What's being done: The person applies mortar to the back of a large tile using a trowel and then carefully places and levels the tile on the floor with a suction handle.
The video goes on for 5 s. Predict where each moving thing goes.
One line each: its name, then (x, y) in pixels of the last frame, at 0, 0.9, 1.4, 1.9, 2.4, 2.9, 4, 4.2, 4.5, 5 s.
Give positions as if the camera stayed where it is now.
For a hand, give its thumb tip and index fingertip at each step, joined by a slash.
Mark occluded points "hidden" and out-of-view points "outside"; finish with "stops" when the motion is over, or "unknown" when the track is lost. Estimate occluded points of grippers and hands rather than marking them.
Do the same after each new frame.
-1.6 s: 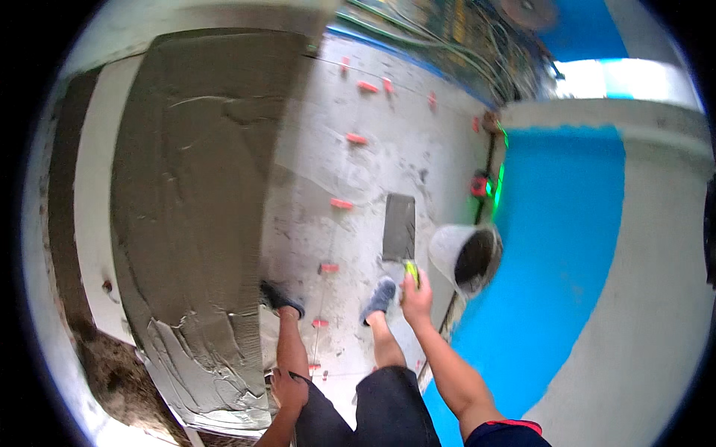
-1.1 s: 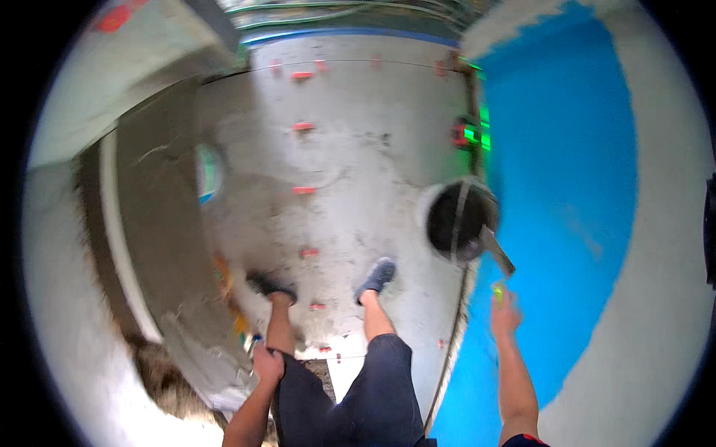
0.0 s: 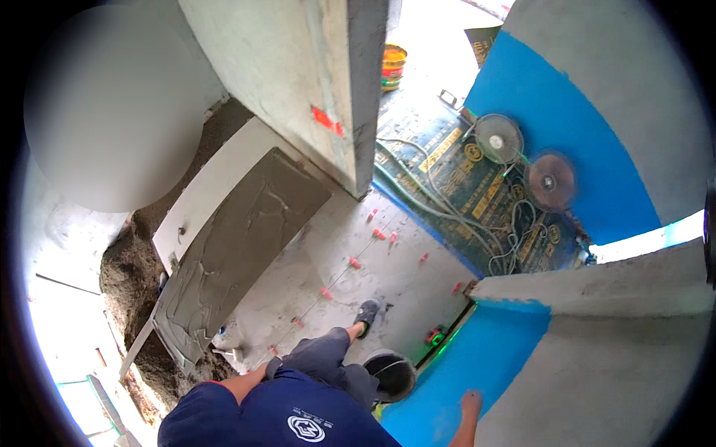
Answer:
left hand: (280, 373)/(277, 369) (403, 224)/(402, 222) (468, 150)/(470, 152) (528, 146)/(527, 150) (561, 208)/(555, 209) (565, 228)/(559, 226) (605, 253)/(600, 251) (621, 275)/(616, 275) (620, 271)/(616, 272) (636, 232)/(631, 231)
right hand: (466, 392)/(466, 393) (488, 301)/(482, 305) (551, 226)/(544, 229) (471, 243)/(469, 245) (486, 232)/(479, 235) (530, 268)/(521, 264) (588, 333)/(584, 334) (604, 347)/(601, 348) (625, 344)/(623, 343) (640, 288)/(639, 288)

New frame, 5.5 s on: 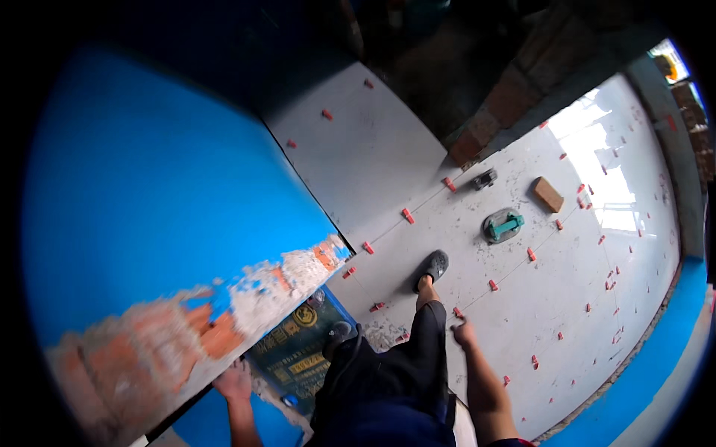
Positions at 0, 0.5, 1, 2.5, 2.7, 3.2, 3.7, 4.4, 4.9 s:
teal suction handle: (503, 225) (503, 225) (519, 244) (323, 367) (311, 357) (187, 326) (180, 245) (166, 181) (126, 175)
left hand: (211, 364)/(224, 348) (213, 394)/(213, 380) (225, 394)/(224, 380) (272, 399)/(279, 395) (263, 386)/(268, 385) (220, 361)/(227, 363) (173, 315)/(179, 317) (145, 256)/(152, 261) (129, 253)/(133, 256)
right hand: (457, 327)/(466, 319) (515, 230)/(514, 237) (521, 238)/(515, 242) (315, 366)/(335, 359) (300, 351)/(316, 344) (196, 316)/(202, 320) (183, 240)/(199, 245) (169, 181)/(181, 181) (128, 177)/(135, 176)

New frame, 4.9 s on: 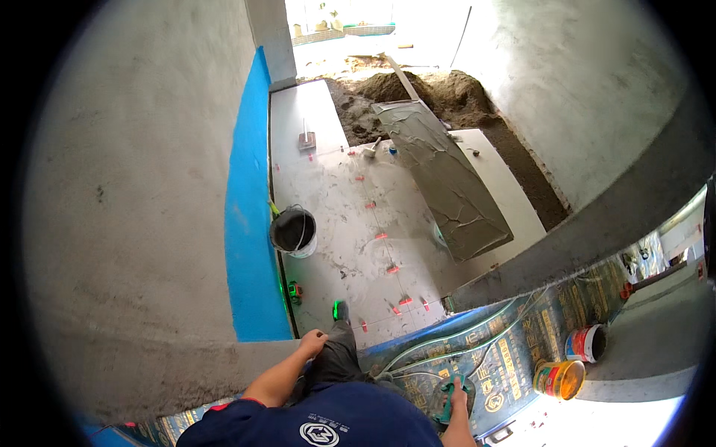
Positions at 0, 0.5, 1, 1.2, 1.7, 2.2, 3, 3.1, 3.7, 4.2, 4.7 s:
large grey tile with mortar-coated back: (445, 177) (445, 177) (445, 177) (445, 177) (445, 177) (445, 177) (445, 177) (445, 177) (445, 200) (440, 192) (432, 190)
teal suction handle: (453, 398) (436, 366) (396, 318) (391, 298) (389, 247) (369, 251) (382, 281) stops
left hand: (326, 337)/(322, 338) (305, 287)/(301, 294) (319, 194)/(317, 200) (322, 200)/(319, 206) (302, 190)/(298, 194) (334, 180)/(334, 181) (365, 195)/(363, 197) (370, 194)/(368, 197) (384, 165)/(389, 172) (388, 159)/(391, 166) (384, 159)/(384, 166)
right hand: (456, 377)/(447, 389) (440, 345)/(425, 359) (407, 297)/(392, 309) (406, 279)/(391, 293) (397, 242)/(388, 251) (362, 251)/(360, 256) (373, 281)/(376, 288) (373, 284)/(376, 291) (455, 299)/(450, 298) (456, 302)/(454, 300) (430, 305)/(428, 303)

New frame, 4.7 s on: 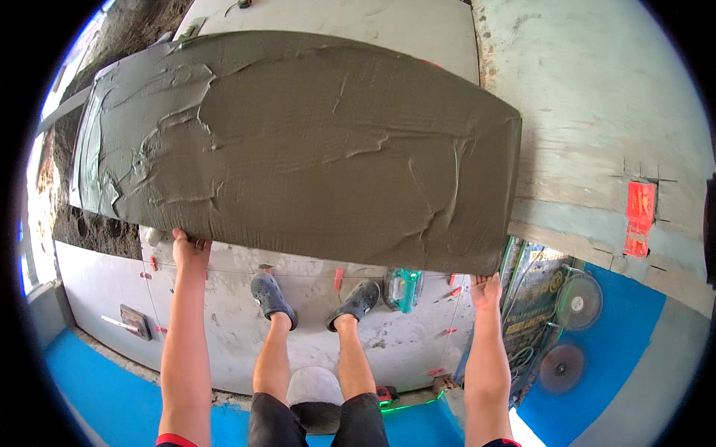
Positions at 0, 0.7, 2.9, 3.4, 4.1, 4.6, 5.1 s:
large grey tile with mortar-coated back: (302, 151) (249, 189) (460, 63) (429, 54) (410, 49) (376, 38) (432, 23)
teal suction handle: (404, 287) (404, 287) (404, 287) (405, 282) (502, 197) (509, 143) (482, 124)
left hand: (175, 227)/(188, 222) (187, 289)/(206, 284) unknown
right hand: (500, 271)/(488, 262) (497, 305)/(487, 300) (660, 195)/(643, 179) (397, 292)/(409, 286) (481, 215)/(488, 209) (482, 145)/(490, 143) (457, 133)/(466, 130)

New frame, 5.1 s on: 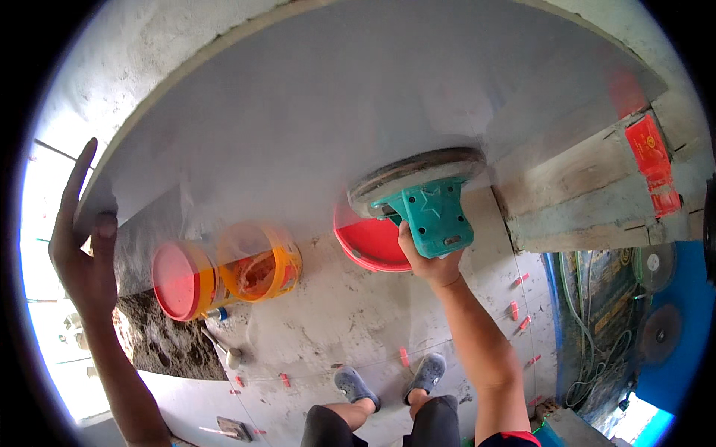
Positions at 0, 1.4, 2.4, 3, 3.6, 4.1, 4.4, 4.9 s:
large grey tile with mortar-coated back: (347, 117) (351, 189) (346, 177) (332, 141) (340, 178) stops
teal suction handle: (424, 203) (432, 228) (419, 212) stops
left hand: (114, 217)/(90, 153) (107, 239)/(58, 180) (96, 219)/(62, 178) (91, 214)/(66, 173) (95, 216)/(64, 179) (94, 219)/(61, 183) (96, 221)/(62, 179) (94, 219)/(62, 176)
right hand: (404, 228)/(411, 220) (440, 250)/(412, 204) (384, 252)/(419, 193) unknown

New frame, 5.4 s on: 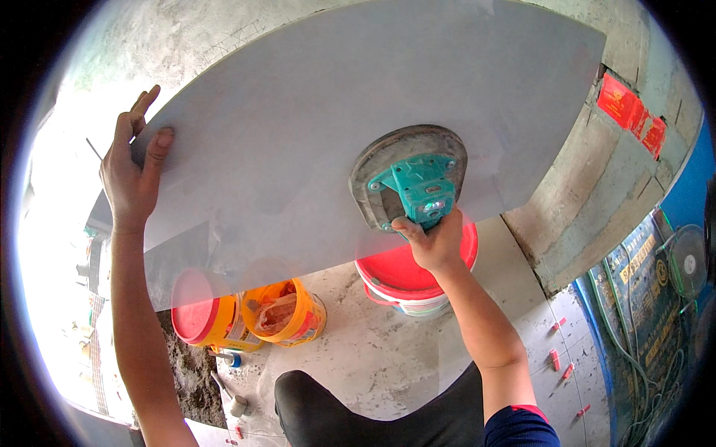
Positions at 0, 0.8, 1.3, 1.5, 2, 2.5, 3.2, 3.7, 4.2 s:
large grey tile with mortar-coated back: (342, 139) (339, 138) (334, 139) (336, 139) (335, 139) (327, 140) (334, 139) (330, 140) (289, 178)
left hand: (165, 129)/(154, 99) (166, 130)/(155, 103) (168, 129)/(155, 96) (170, 129)/(156, 93) (170, 129)/(156, 97) (168, 127)/(154, 105) (169, 124)/(156, 107) (174, 116)/(161, 92) (177, 109)/(160, 94)
right hand: (387, 226)/(417, 184) (386, 226)/(417, 183) (385, 225)/(417, 182) (386, 225)/(416, 181) (386, 223)/(416, 181) (385, 221)/(412, 183) (386, 220)/(413, 183) (387, 214)/(413, 177) (394, 198)/(410, 203)

